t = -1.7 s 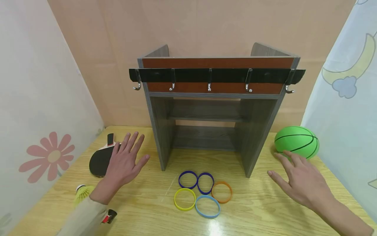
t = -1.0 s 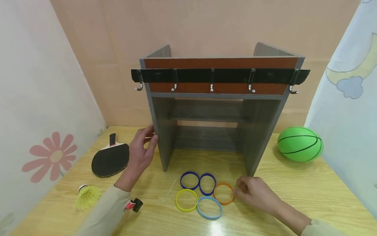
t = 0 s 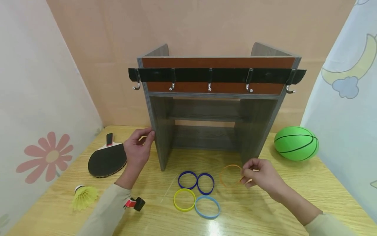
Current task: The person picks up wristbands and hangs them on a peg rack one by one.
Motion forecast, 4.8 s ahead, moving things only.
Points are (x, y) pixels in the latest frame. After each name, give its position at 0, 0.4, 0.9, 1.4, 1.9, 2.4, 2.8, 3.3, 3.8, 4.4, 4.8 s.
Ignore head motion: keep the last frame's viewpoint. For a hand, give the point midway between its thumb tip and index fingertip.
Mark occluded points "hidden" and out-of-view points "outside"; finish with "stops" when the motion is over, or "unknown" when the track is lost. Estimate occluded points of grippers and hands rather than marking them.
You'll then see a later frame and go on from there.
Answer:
orange wristband: (232, 176) (220, 153) (186, 135) (151, 112) (142, 95) (143, 100) stops
right hand: (247, 174) (238, 160) (204, 139) (169, 116) (158, 101) (157, 107) (172, 119) (196, 151) (215, 176) (215, 182) (216, 183)

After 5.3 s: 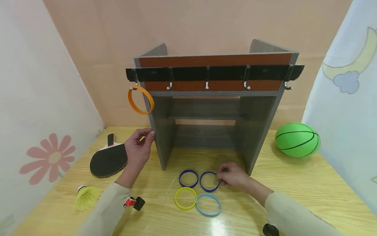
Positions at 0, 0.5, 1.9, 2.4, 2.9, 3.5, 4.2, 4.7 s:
dark blue wristband: (210, 182) (217, 181) (200, 141) (182, 126) (177, 100) (174, 95) (172, 101) (171, 101)
right hand: (220, 180) (231, 184) (217, 151) (199, 133) (195, 110) (190, 106) (188, 114) (201, 148)

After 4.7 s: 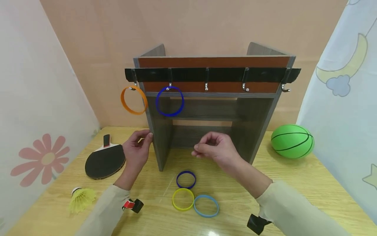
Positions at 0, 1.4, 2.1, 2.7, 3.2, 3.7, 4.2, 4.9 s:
light blue wristband: (206, 206) (206, 206) (207, 207) (207, 206) (208, 206) (214, 201) (216, 190) (217, 155)
right hand: (200, 149) (217, 198) (215, 203) (215, 204) (217, 202) (226, 200) (232, 193) (233, 167)

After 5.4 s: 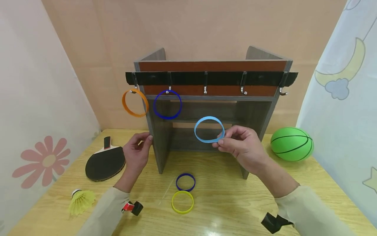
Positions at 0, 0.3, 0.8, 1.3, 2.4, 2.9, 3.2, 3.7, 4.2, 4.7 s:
light blue wristband: (209, 130) (208, 114) (205, 102) stops
yellow wristband: (183, 202) (183, 202) (183, 202) (183, 202) (183, 202) (183, 202) (183, 202) (183, 202) (186, 201) (190, 207)
right hand: (226, 143) (224, 127) (221, 114) (219, 116) (208, 195) (198, 205) (196, 205) (196, 205) (197, 206) (202, 205)

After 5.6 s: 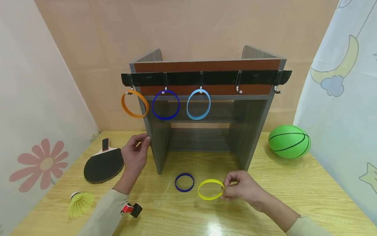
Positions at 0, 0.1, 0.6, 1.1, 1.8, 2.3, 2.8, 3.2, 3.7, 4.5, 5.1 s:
yellow wristband: (211, 189) (213, 185) (222, 162) (238, 133) (243, 101) (239, 102) (236, 103) stops
right hand: (229, 195) (232, 192) (242, 172) (255, 147) (258, 117) (252, 117) (246, 120) (230, 143) (206, 172) (198, 181) (193, 182)

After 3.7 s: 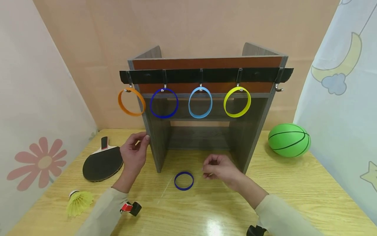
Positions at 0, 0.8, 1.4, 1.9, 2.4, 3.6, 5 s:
dark blue wristband: (184, 181) (184, 181) (184, 181) (183, 185) (185, 185) (230, 160) (280, 100)
right hand: (206, 171) (197, 180) (193, 181) (194, 182) (196, 183) (249, 167) (296, 116)

